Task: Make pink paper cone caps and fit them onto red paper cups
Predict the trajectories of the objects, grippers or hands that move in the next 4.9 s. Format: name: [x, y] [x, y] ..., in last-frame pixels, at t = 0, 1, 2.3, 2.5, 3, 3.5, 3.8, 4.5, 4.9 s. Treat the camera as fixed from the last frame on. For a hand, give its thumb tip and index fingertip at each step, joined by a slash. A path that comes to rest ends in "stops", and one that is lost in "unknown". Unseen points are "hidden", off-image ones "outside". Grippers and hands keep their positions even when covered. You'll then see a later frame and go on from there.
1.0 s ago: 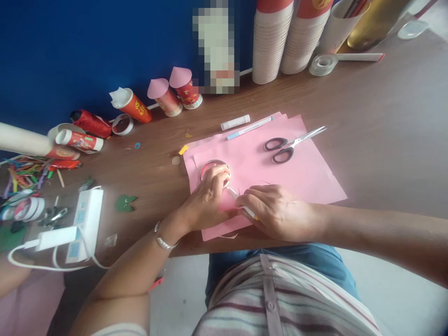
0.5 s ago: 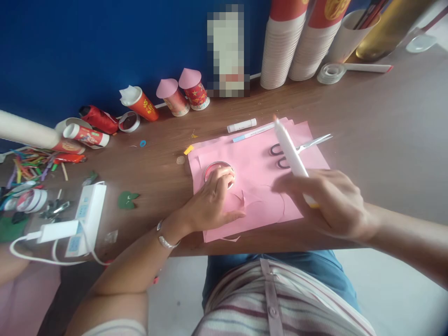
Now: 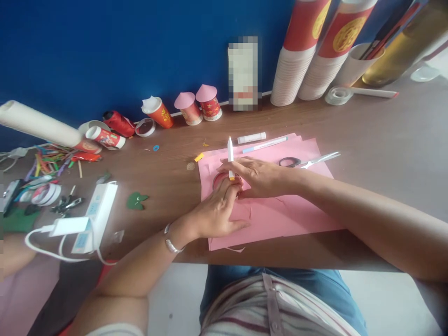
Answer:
white marker with orange tip: [231, 159] [231, 153] [100, 179] [128, 197] [183, 209] [195, 208] [197, 206] [199, 214] [207, 221]
thin tape roll ring: [227, 184] [227, 186] [223, 191] [222, 193] [220, 193] [220, 192] [220, 192] [223, 190] [225, 188]
left hand: [251, 225]/[246, 192] [230, 172]/[228, 171] [118, 198]/[126, 195] [114, 205]/[117, 197] [189, 211]/[184, 203] [197, 209]/[198, 202] [198, 208]/[200, 200] [201, 216]/[205, 207] [209, 221]/[210, 215]
right hand: [236, 192]/[219, 172] [235, 193]/[216, 169] [234, 196]/[216, 183] [234, 197]/[215, 182] [234, 195]/[216, 183] [234, 195]/[217, 183] stops

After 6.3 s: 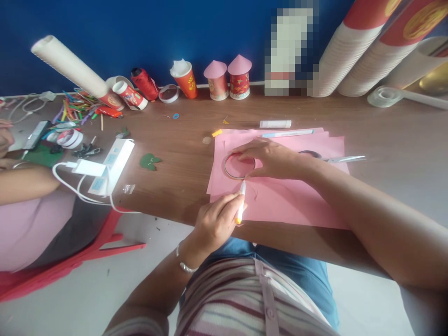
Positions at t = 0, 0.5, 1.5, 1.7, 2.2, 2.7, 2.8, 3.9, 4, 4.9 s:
white marker with orange tip: [242, 201] [210, 203] [226, 120] [238, 110] [257, 136] [286, 118] [290, 116] [264, 146] [263, 147] [293, 135]
orange marker cap: [217, 133] [217, 133] [217, 133] [217, 133] [217, 133] [215, 131] [215, 129] [246, 145] [245, 147] [274, 136]
left hand: [241, 206]/[245, 197] [211, 204]/[213, 196] [212, 123]/[211, 123] [226, 110]/[224, 111] [250, 136]/[246, 135] [215, 132]/[217, 135] [217, 131]/[219, 131] [246, 149]/[246, 149] [248, 150]/[247, 148] [234, 179]/[243, 155]
right hand: [246, 172]/[232, 164] [245, 174]/[233, 162] [244, 178]/[230, 159] [246, 179]/[229, 156] [261, 131]/[249, 130] [281, 111]/[274, 125] [281, 113]/[275, 128] [263, 145]/[261, 152] [264, 143]/[262, 150] [282, 147]/[280, 146]

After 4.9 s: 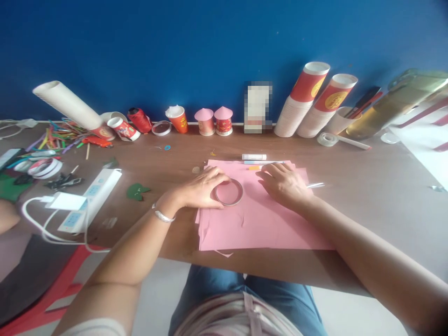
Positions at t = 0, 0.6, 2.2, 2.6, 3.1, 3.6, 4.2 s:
thin tape roll ring: [228, 191] [195, 162] [187, 165] stops
black-handled scissors: [311, 186] [311, 186] [311, 186] [306, 186] [297, 191] [300, 192] [297, 189]
left hand: [222, 207]/[230, 185] [200, 171]/[195, 155] [218, 172]/[228, 171] [221, 171]/[227, 169] [222, 175]/[224, 175] [218, 174]/[220, 175] [217, 179]/[216, 176]
right hand: [261, 177]/[260, 177] [262, 182]/[254, 182] [266, 211]/[264, 220] [286, 193]/[278, 196] [293, 195]/[283, 192] [263, 215]/[261, 221] [309, 193]/[298, 188]

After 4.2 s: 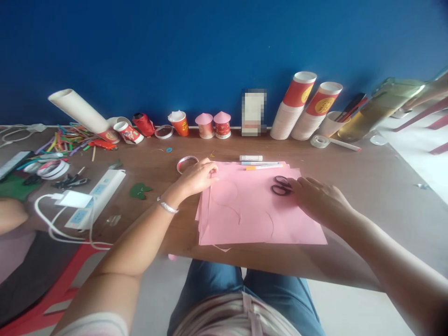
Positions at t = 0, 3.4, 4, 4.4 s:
black-handled scissors: [291, 188] [273, 203] [299, 223] [327, 238]
pink paper sheet with round cutouts: [258, 199] [261, 169] [264, 176] hidden
left hand: [216, 178]/[215, 175] [231, 171]/[229, 171] [233, 177]/[234, 173] unknown
right hand: [303, 191]/[293, 187] [277, 223]/[273, 223] [325, 238]/[312, 227] [328, 251]/[322, 236]

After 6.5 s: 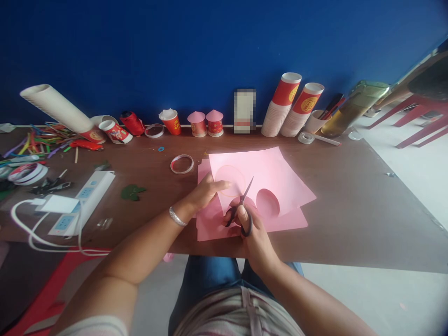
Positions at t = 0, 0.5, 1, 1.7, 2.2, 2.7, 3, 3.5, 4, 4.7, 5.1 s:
right hand: [240, 203]/[230, 215] [242, 203]/[230, 215] [241, 205]/[232, 218] [242, 205]/[235, 219] [241, 205]/[233, 216] [241, 206]/[234, 215] [241, 207]/[236, 217] [243, 206]/[236, 217] [243, 207]/[238, 222] [243, 207]/[236, 217] [244, 208]/[237, 219]

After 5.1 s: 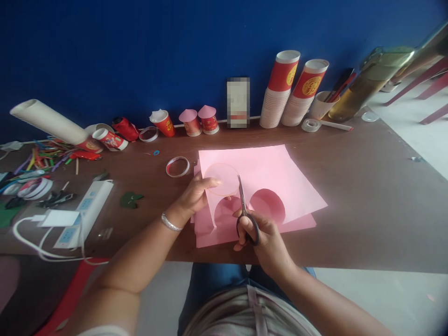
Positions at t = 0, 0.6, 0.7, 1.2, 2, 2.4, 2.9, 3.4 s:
pink paper sheet with round cutouts: [258, 179] [256, 179] [256, 179] [259, 186] [260, 189] stops
right hand: [240, 214]/[235, 224] [240, 214]/[235, 223] [240, 214]/[234, 223] [242, 212]/[235, 217] stops

